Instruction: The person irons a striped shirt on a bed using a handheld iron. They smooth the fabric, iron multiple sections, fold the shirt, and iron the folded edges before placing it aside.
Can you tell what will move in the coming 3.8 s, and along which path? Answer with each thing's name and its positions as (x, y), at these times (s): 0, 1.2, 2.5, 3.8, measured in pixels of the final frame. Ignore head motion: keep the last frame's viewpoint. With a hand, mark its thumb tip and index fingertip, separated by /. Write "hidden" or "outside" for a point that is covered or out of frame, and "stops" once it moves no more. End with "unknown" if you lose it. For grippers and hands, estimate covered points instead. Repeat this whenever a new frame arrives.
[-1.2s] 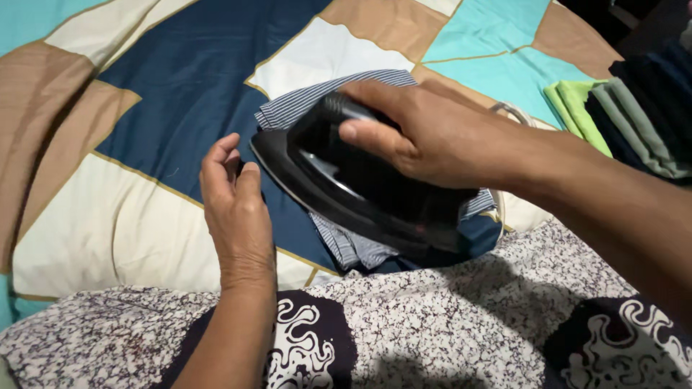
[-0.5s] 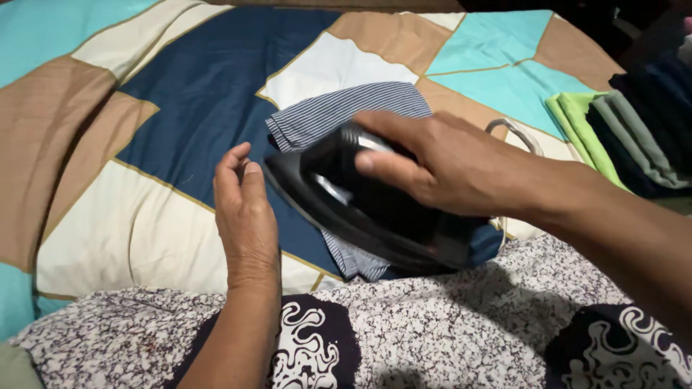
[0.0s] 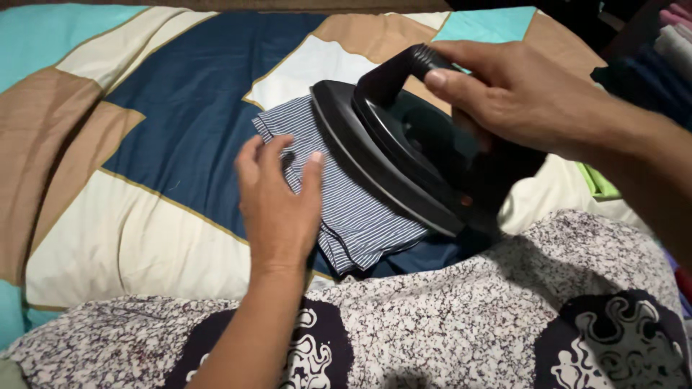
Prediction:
black clothes iron: (427, 151) (493, 106) hidden (531, 100)
blue and white striped shirt: (351, 194) (351, 194) (600, 140) outside
left hand: (315, 161)/(288, 144) (307, 178)/(300, 151) (498, 85)/(501, 125) outside
right hand: (435, 82)/(414, 64) (490, 44)/(500, 32) outside/(689, 92) outside

